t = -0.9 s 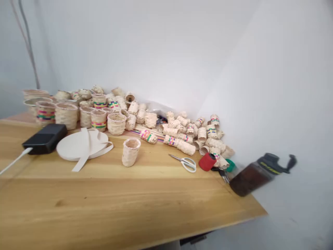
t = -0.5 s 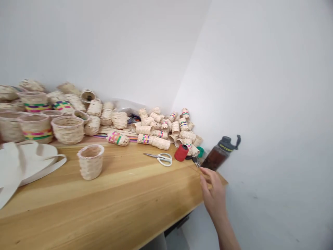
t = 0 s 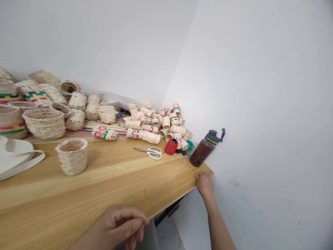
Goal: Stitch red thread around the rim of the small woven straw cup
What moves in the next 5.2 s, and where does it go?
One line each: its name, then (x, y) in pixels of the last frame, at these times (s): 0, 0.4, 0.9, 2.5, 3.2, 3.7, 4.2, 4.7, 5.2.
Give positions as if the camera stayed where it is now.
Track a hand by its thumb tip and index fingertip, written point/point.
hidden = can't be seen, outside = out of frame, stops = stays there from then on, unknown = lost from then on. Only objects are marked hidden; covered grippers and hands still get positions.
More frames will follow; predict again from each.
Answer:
red thread spool: (171, 147) (171, 147) (171, 147) (159, 133) (162, 137) (164, 138) (162, 143) stops
sewing needle with red thread: hidden hidden hidden hidden (106, 157) (88, 166) (67, 176) outside outside
left hand: (146, 225)/(147, 235) (160, 221)/(161, 226) (139, 189)/(142, 181) unknown
right hand: (195, 173)/(197, 175) (192, 173)/(192, 178) (136, 219)/(132, 222) (162, 140)/(163, 124) (163, 142)/(163, 128) (162, 143)/(167, 135) (159, 137)/(160, 125) (100, 173)/(88, 162) (185, 145)/(187, 148)

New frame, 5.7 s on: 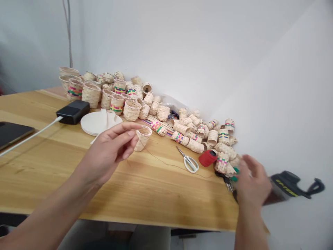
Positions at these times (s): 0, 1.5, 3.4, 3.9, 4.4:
sewing needle with red thread: (143, 144) (167, 185) (184, 162) (178, 161) (177, 149)
left hand: (138, 134)/(140, 129) (164, 180)/(160, 186) (183, 169)/(180, 165) (178, 163)/(172, 166) (178, 149)/(176, 155)
right hand: (230, 158)/(231, 153) (171, 185)/(166, 187) unknown

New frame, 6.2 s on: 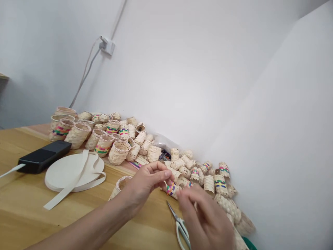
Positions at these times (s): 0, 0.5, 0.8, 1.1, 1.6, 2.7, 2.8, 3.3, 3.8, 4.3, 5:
sewing needle with red thread: (171, 176) (177, 181) (176, 180) (178, 180) (176, 178) (176, 173) (176, 174) (177, 175) (177, 178) stops
left hand: (175, 174)/(170, 177) (179, 181)/(176, 185) (178, 179)/(176, 185) (179, 181)/(177, 187) (176, 178)/(174, 187) (175, 174)/(172, 180) (175, 174)/(172, 180) (176, 176)/(173, 180) (177, 179)/(174, 185) stops

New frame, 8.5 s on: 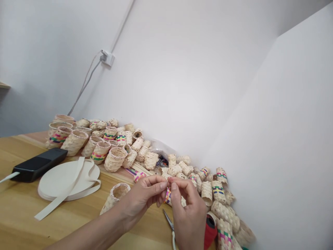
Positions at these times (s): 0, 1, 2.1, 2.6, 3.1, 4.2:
left hand: (168, 183)/(168, 192) (168, 184)/(167, 191) (167, 180)/(165, 182) (167, 178)/(165, 186) (165, 176)/(163, 183) (167, 177)/(166, 186)
right hand: (175, 185)/(170, 188) (176, 185)/(171, 189) (180, 210)/(178, 204) unknown

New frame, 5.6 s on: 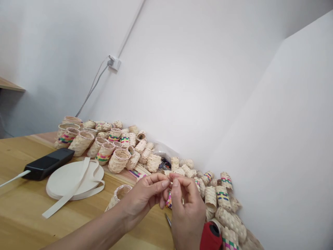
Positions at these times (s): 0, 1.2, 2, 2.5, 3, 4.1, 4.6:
sewing needle with red thread: (171, 181) (170, 181) (169, 180) (160, 179) (166, 172) (185, 175) (167, 181)
left hand: (170, 181)/(170, 188) (170, 182)/(170, 189) (166, 179)/(170, 185) (158, 169)/(158, 177) (161, 171)/(167, 167) (143, 163)/(144, 167) (168, 185)/(173, 177)
right hand: (177, 181)/(171, 181) (174, 180)/(169, 179) (169, 181)/(164, 189) (163, 182)/(160, 189) (166, 176)/(163, 181) (191, 181)/(190, 174) (164, 180)/(159, 183)

